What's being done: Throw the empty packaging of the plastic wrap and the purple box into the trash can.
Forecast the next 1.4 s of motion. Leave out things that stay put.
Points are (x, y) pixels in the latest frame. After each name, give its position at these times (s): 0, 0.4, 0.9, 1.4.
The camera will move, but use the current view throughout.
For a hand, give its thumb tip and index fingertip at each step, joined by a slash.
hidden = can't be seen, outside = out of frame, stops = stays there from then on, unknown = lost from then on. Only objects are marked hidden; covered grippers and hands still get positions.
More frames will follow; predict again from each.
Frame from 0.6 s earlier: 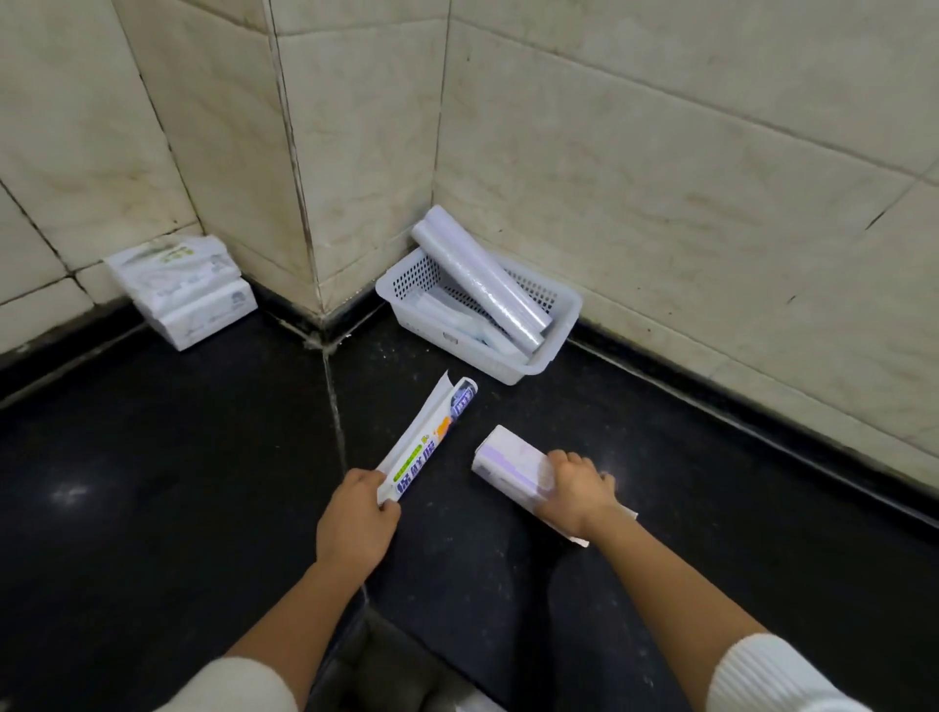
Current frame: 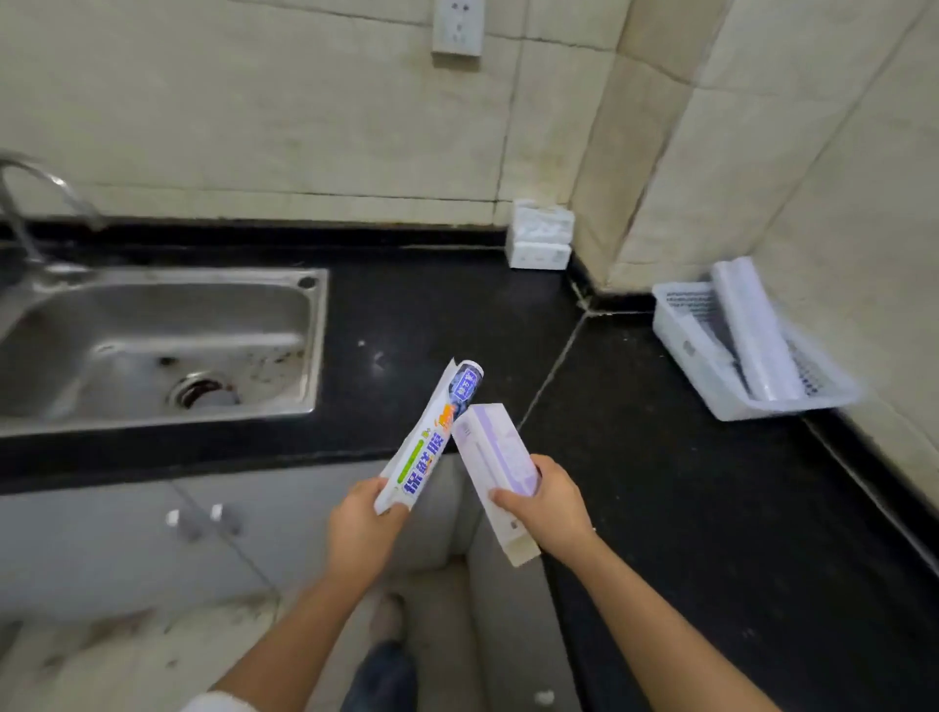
white printed plastic wrap packaging: (430, 436) outside hidden hidden
pale purple box: (499, 477) outside hidden outside
left hand: (397, 506)/(397, 489) outside unknown
right hand: (491, 494)/(517, 467) outside unknown

